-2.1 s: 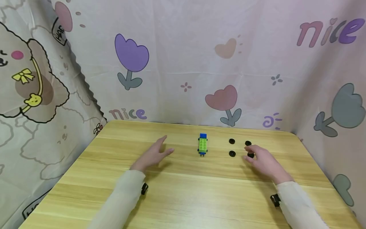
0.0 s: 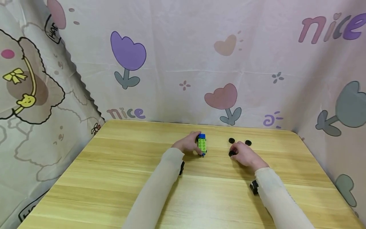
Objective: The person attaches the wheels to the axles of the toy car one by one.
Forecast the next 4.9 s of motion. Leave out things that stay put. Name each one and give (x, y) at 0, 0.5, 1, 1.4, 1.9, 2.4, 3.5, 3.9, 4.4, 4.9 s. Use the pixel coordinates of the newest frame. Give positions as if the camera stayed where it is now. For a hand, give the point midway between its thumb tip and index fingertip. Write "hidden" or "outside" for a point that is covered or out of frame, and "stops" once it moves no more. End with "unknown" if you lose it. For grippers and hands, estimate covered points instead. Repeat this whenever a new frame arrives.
green and blue toy car: (202, 144) (199, 142) (202, 140) (205, 141) (208, 142) stops
black toy wheel: (232, 153) (230, 152) (226, 148) (219, 145) (216, 147) (214, 147) (212, 151) (212, 152) stops
left hand: (199, 143) (196, 141) (198, 140) (201, 141) (204, 143) (204, 141) (206, 137) stops
right hand: (228, 156) (226, 154) (222, 149) (215, 147) (211, 150) (210, 149) (211, 150) (210, 152) stops

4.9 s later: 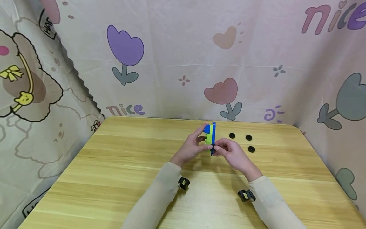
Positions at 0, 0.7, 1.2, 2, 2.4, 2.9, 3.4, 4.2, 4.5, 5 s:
green and blue toy car: (210, 136) (209, 138) (207, 139) (205, 139) (205, 139) (205, 140) (205, 140) (205, 141) stops
black toy wheel: (252, 149) (252, 149) (252, 149) (252, 149) (251, 149) (251, 149) (251, 148) (242, 142) (236, 142) (228, 142)
left hand: (207, 135) (205, 132) (201, 133) (199, 133) (199, 134) (199, 135) (199, 135) (200, 136) stops
right hand: (211, 148) (212, 148) (234, 144) (248, 148) (248, 149) (248, 151) (248, 150) (240, 144) (234, 144) (225, 143)

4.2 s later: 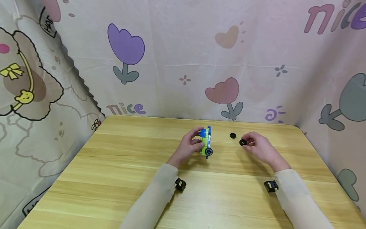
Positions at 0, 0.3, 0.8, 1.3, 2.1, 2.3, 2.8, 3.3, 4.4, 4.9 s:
green and blue toy car: (206, 141) (206, 142) (207, 143) (207, 144) (208, 146) stops
black toy wheel: (243, 142) (237, 142) (229, 142) (223, 142) (218, 140) (217, 140) (216, 139) (215, 139) (213, 141) (212, 141)
left hand: (201, 136) (201, 136) (202, 137) (203, 139) (205, 140) stops
right hand: (241, 144) (235, 144) (226, 144) (220, 144) (214, 142) (214, 141) stops

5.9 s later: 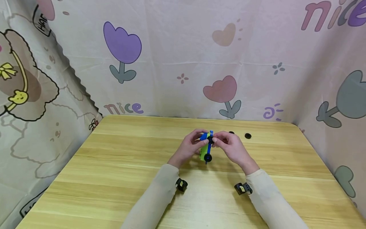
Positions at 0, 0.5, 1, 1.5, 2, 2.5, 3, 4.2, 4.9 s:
green and blue toy car: (206, 146) (207, 146) (205, 144) (206, 141) (205, 136) (206, 135) (209, 137) (211, 138) (209, 142)
black toy wheel: (208, 158) (208, 158) (207, 155) (210, 152) (211, 143) (213, 139) (217, 137) (220, 132) hidden
black toy wheel: (210, 140) (211, 140) (209, 136) (210, 133) (207, 125) (207, 123) (207, 126) hidden (213, 150)
left hand: (205, 136) (205, 136) (202, 134) (202, 132) (199, 127) (196, 125) (197, 128) (204, 141) (206, 139)
right hand: (209, 139) (209, 139) (209, 137) (209, 138) (207, 143) (210, 140) (215, 138) (219, 134) (213, 137)

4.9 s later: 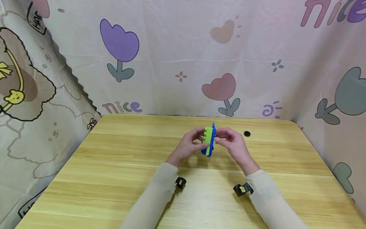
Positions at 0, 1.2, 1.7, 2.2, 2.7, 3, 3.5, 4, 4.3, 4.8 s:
black toy wheel: (231, 131) (231, 131) (229, 131) (229, 132) (225, 132) (223, 135) (220, 135) (218, 136) (216, 137) (215, 137)
right hand: (212, 136) (229, 132) (227, 133) (226, 133) (222, 134) (218, 137) (216, 137) (214, 139) (213, 139) (211, 140)

